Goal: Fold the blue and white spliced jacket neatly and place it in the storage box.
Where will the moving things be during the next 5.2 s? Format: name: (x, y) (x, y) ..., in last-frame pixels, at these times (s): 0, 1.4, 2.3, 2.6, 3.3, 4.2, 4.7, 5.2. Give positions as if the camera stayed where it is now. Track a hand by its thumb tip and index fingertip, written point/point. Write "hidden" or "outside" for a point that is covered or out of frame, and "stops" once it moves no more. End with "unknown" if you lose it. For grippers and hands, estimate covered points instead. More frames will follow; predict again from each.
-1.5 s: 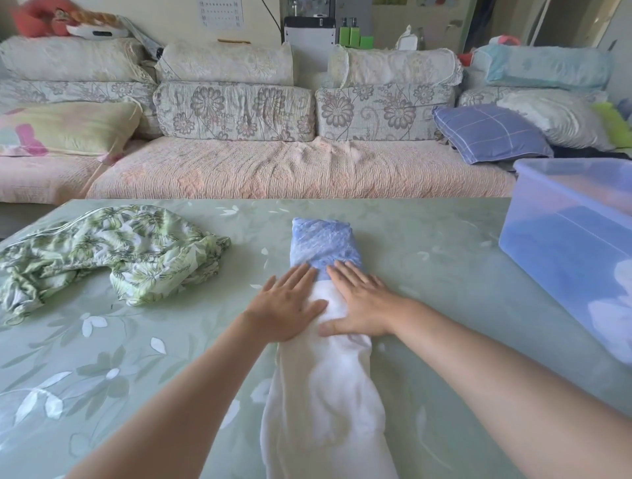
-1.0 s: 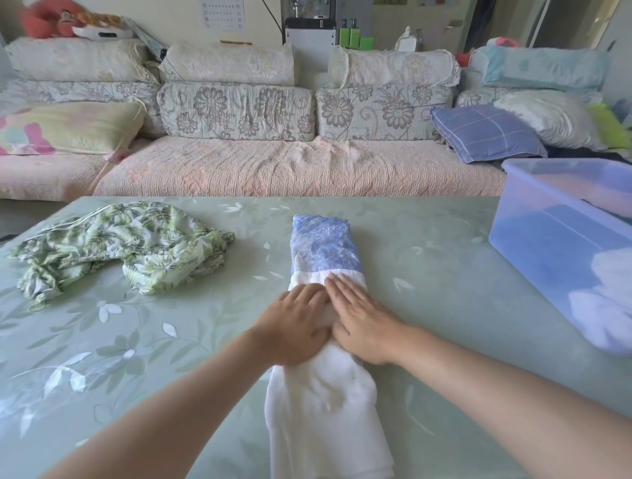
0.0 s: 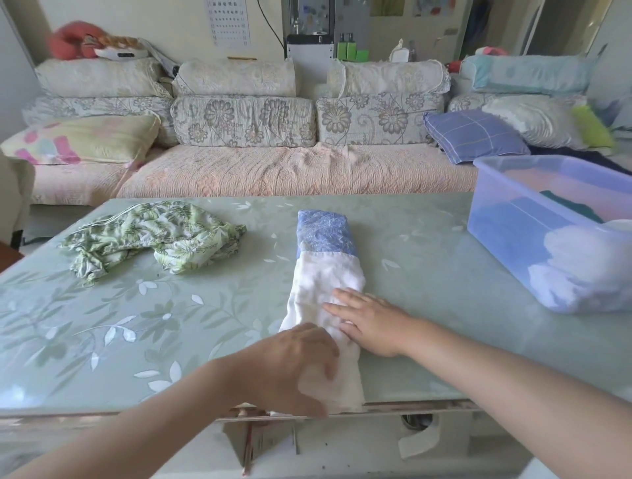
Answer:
blue and white spliced jacket: (324, 296) (332, 267) (332, 268) (331, 263) (326, 268) (333, 266) stops
left hand: (324, 407)/(337, 370) (337, 287)/(347, 266) (326, 288)/(330, 265) (326, 322)/(322, 306) (326, 329)/(330, 269) (340, 267)/(338, 266) (323, 265)/(329, 261) (325, 296)/(320, 289)
right hand: (339, 321)/(324, 301) (354, 261)/(357, 251) (352, 259)/(353, 250) (353, 317)/(366, 299) (356, 316)/(338, 272) (349, 261)/(355, 266) (335, 308)/(330, 256) (357, 291)/(353, 286)

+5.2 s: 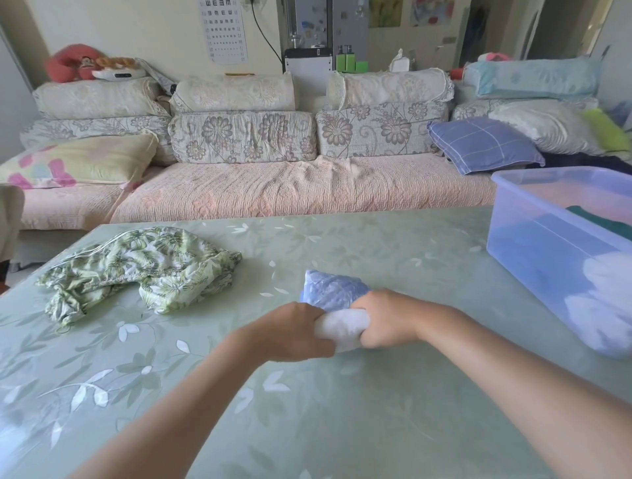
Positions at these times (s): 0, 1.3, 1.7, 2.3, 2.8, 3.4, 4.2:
blue and white spliced jacket: (336, 311) (331, 322) (335, 354) (351, 311) (374, 346) (365, 359) (429, 296)
left hand: (330, 347)/(324, 336) (331, 297)/(331, 284) (333, 355)/(321, 307) (337, 320)/(338, 293) (372, 374)/(366, 351) (345, 329)/(370, 333) (399, 315)/(411, 283)
right hand: (367, 339)/(362, 331) (335, 303)/(333, 284) (337, 352)/(334, 309) (357, 329)/(349, 286) (385, 394)/(383, 354) (386, 373)/(370, 298) (441, 307)/(421, 272)

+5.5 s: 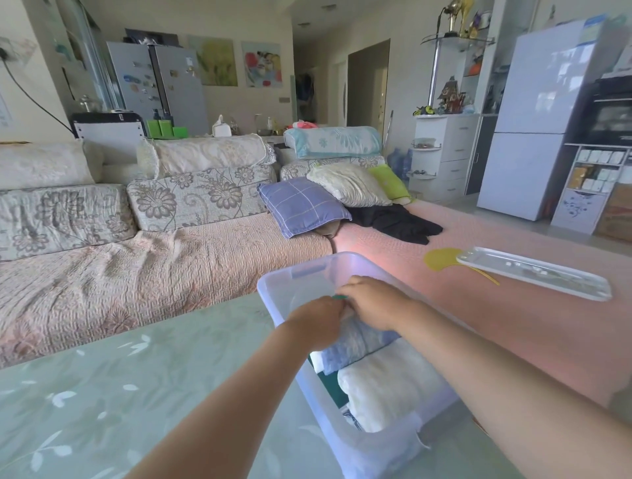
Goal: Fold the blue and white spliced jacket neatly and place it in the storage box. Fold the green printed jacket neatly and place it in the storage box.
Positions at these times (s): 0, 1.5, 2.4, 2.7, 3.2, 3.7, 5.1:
blue and white spliced jacket: (353, 342) (327, 337) stops
left hand: (337, 312)/(341, 304) (278, 296)/(283, 289) outside outside outside outside outside
right hand: (352, 305)/(341, 304) (298, 295)/(286, 289) outside outside outside outside (69, 478)/outside

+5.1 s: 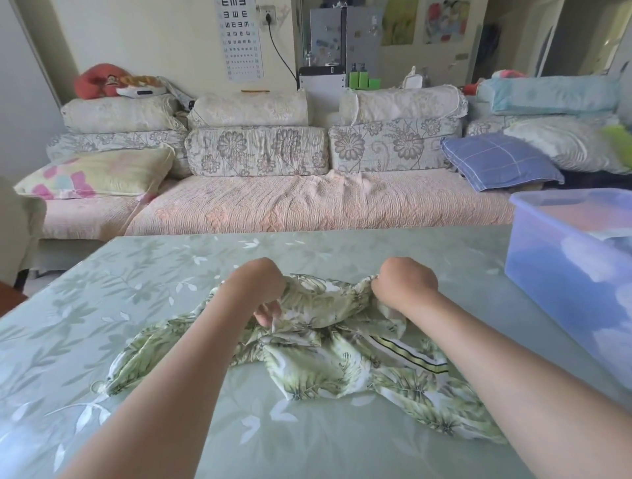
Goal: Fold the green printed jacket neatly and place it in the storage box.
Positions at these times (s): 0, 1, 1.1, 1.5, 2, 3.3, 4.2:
green leaf-print jacket: (316, 341) (309, 313) (304, 312) (292, 311) (281, 325) (257, 314) (334, 357)
left hand: (270, 285)/(273, 297) (217, 255)/(226, 251) (186, 260)/(190, 236) (260, 351)/(259, 320) (192, 336)/(190, 346) (230, 366)/(234, 353) (281, 333)/(300, 312)
right hand: (389, 281)/(392, 293) (350, 331)/(347, 335) (341, 328)/(335, 324) (317, 309)/(296, 281) (339, 217)/(339, 220) (296, 379)/(297, 356) (345, 320)/(333, 307)

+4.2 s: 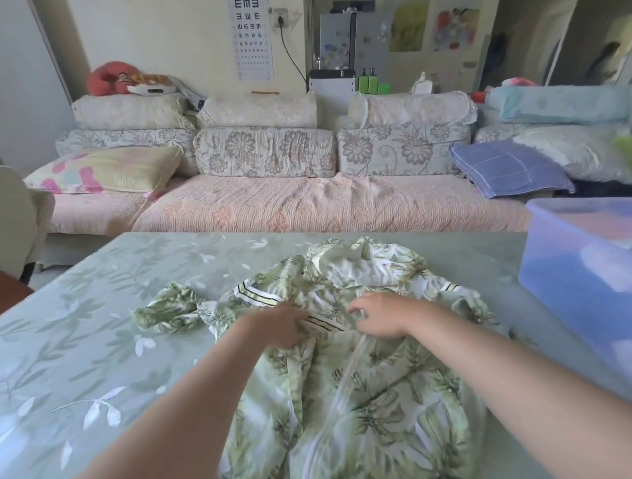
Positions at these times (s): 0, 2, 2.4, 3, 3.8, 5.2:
green leaf-print jacket: (346, 360) hidden (324, 313) (323, 312) (327, 325) (347, 344)

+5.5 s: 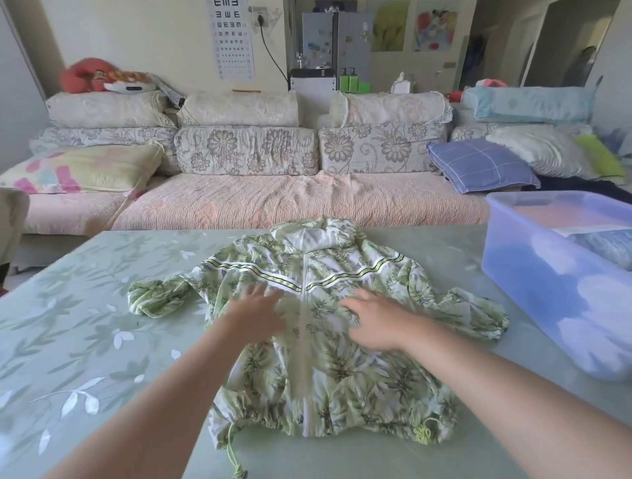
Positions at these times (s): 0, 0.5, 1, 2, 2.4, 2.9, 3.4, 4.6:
green leaf-print jacket: (311, 326) (306, 322) (312, 312) (307, 308) (303, 304) (302, 313) (305, 313) (302, 318)
left hand: (288, 316)/(286, 287) (272, 254)/(269, 261) (284, 235)/(275, 218) (283, 258)/(280, 259) (267, 279)/(283, 284) (255, 253)/(253, 230) (270, 236)/(278, 228) (301, 291)/(290, 268)
right hand: (350, 330)/(337, 300) (323, 268)/(326, 274) (341, 230)/(343, 214) (330, 267)/(335, 247) (347, 283)/(335, 283) (334, 261)/(335, 252) (333, 236)/(329, 221) (308, 276)/(321, 258)

